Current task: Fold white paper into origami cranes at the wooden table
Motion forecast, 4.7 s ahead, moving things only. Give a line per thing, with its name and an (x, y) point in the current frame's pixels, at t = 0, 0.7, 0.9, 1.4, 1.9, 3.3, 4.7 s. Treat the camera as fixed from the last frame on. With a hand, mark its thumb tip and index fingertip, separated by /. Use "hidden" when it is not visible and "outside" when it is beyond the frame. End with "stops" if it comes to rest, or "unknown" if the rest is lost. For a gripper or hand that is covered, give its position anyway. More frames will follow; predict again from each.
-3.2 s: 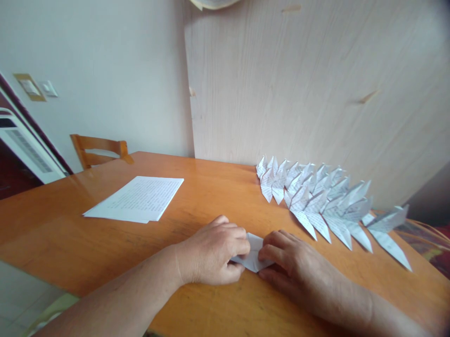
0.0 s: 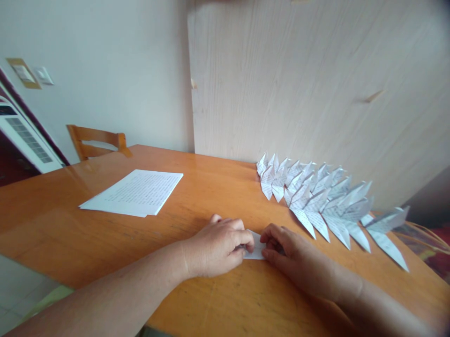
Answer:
folded white origami paper: (256, 247) (258, 247) (260, 246) (260, 245) (259, 246) (259, 243) (243, 249)
left hand: (243, 250)/(251, 254) (243, 250)/(252, 255) (243, 250)/(251, 254) (242, 251)/(250, 255) (242, 251)/(250, 255) (244, 252)/(250, 256) (234, 246)/(244, 245)
right hand: (270, 252)/(266, 248) (285, 254)/(276, 257) (273, 278)/(256, 264) (285, 289)/(265, 264) (292, 279)/(296, 286) (267, 281)/(250, 268) (253, 251)/(255, 250)

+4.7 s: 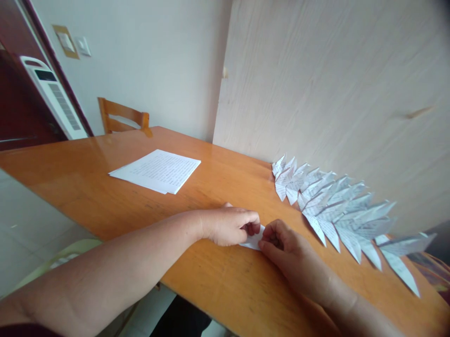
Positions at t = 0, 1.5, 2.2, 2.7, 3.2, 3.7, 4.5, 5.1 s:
left hand: (245, 235)/(256, 236) (240, 246)/(238, 246) (238, 244)/(235, 244) (239, 241)/(239, 242) (240, 238)/(240, 240) (239, 240)/(238, 240) (253, 249)/(252, 240) (248, 245)/(259, 244)
right hand: (264, 243)/(266, 243) (250, 246)/(260, 240) (249, 245)/(259, 239) (247, 245)/(259, 240) (257, 246)/(259, 240) (250, 244)/(258, 239) (254, 247)/(257, 238) (261, 248)/(271, 243)

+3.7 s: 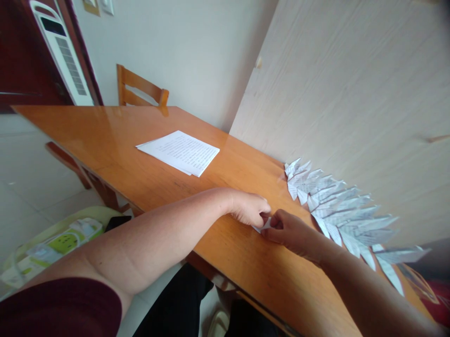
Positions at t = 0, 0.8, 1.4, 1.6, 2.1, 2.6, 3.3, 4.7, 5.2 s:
folded white origami paper: (266, 225) (268, 229) (269, 229) (271, 229) (278, 229) (279, 230) (283, 229) (275, 229) (277, 228)
left hand: (258, 226)/(257, 226) (270, 236)/(268, 229) (265, 232)/(275, 233) (265, 232)/(276, 234) (266, 230)/(283, 238) (263, 226)/(282, 238) (262, 219)/(276, 231) (268, 222)/(273, 229) (270, 235)/(268, 230)
right hand: (264, 232)/(271, 229) (269, 234)/(271, 228) (274, 237)/(284, 234) (276, 238)/(286, 235) (290, 243)/(296, 240) (301, 246)/(302, 241) (296, 236)/(292, 229) (285, 239)/(281, 238) (283, 239)/(277, 235)

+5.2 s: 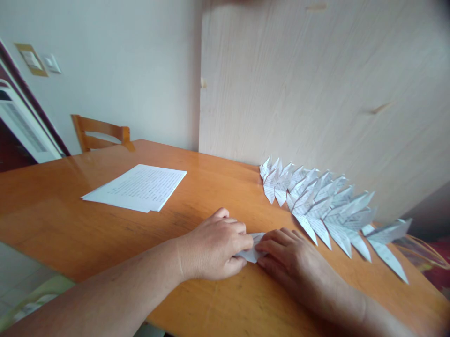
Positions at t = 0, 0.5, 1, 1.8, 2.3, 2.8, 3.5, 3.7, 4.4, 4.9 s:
left hand: (245, 260)/(242, 255) (241, 255)/(238, 257) (240, 259)/(239, 259) (241, 247)/(238, 254) (238, 249)/(238, 252) (240, 247)/(238, 251) (240, 248)/(239, 250) (238, 249)/(247, 250) (241, 250)/(253, 254) (243, 251)/(253, 254)
right hand: (262, 259)/(255, 256) (262, 256)/(257, 261) (262, 255)/(262, 263) (259, 247)/(262, 254) (260, 248)/(262, 250) (260, 246)/(261, 250) (260, 247)/(261, 249) (257, 246)/(261, 250) (272, 245)/(280, 247) (265, 264)/(255, 273)

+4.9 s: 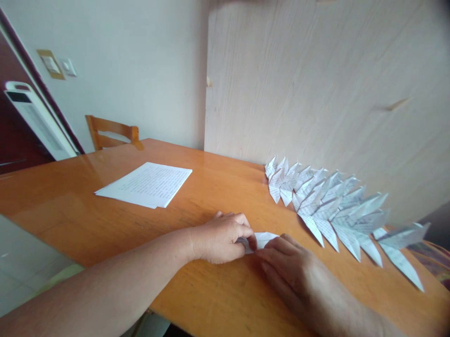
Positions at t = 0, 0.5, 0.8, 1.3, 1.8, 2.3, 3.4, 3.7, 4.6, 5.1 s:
folded white origami paper: (259, 242) (258, 243) (256, 243) (257, 243) (257, 243) (255, 243) (254, 242) (258, 246) (252, 280) outside
left hand: (246, 249)/(256, 252) (248, 249)/(257, 252) (241, 248)/(257, 251) (240, 247)/(257, 250) (240, 247)/(256, 250) (239, 247)/(258, 252) (244, 249)/(254, 249) (249, 264)/(256, 253) (238, 298)/(250, 291) outside
right hand: (268, 262)/(258, 271) (254, 279)/(248, 260) (248, 281)/(238, 250) (246, 284)/(235, 251) (244, 285)/(235, 257) (242, 291)/(238, 258) (247, 278)/(236, 262) (275, 239)/(269, 236) outside outside

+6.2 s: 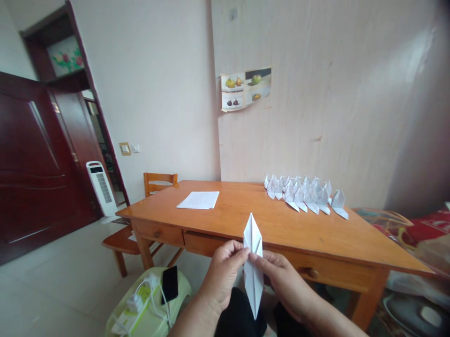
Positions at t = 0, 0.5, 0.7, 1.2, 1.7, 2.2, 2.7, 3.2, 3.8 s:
folded white origami paper: (253, 262) (255, 275) (253, 277) (247, 265) (249, 266) (249, 262) (251, 263) (252, 265) (255, 266)
left hand: (250, 250)/(247, 258) (241, 246)/(238, 255) (236, 238)/(236, 251) (245, 249)/(251, 252) (250, 255)/(255, 254) (255, 258)/(258, 251) (257, 260)/(261, 253) (258, 261)/(263, 255) (261, 264)/(264, 251)
right hand: (253, 255)/(246, 268) (249, 268)/(246, 281) (249, 270)/(248, 288) (250, 265)/(248, 278) (253, 261)/(253, 276) (254, 254)/(253, 256) (257, 251)/(258, 258) (258, 252)/(258, 258) (261, 251)/(264, 260)

